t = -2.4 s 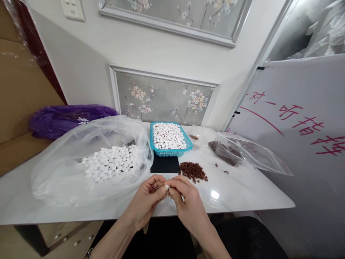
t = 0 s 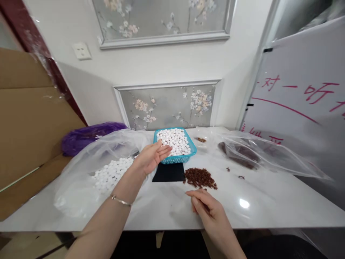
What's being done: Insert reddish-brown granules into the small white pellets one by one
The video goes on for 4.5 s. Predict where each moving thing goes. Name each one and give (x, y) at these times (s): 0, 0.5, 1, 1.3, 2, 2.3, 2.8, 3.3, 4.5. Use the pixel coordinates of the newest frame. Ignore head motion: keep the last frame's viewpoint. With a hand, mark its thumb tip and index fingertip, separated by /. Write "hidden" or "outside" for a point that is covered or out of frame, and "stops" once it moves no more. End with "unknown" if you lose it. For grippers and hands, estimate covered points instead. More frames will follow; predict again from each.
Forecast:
small white pellet: hidden hidden hidden (164, 193) (168, 197) stops
left hand: (164, 142)/(166, 144) (123, 171)/(125, 169) (129, 167)/(131, 164) (164, 195)/(167, 188) (167, 197)/(170, 191) (167, 197)/(169, 196) (167, 198)/(169, 197) (168, 199)/(169, 197) (168, 198)/(170, 189)
right hand: (194, 200)/(186, 196) (189, 206)/(183, 202) (209, 189)/(205, 187) (209, 188)/(205, 188) (183, 196)/(183, 202) (174, 201)/(176, 205) (176, 199)/(175, 204) (177, 200)/(175, 207) (173, 202)/(164, 193)

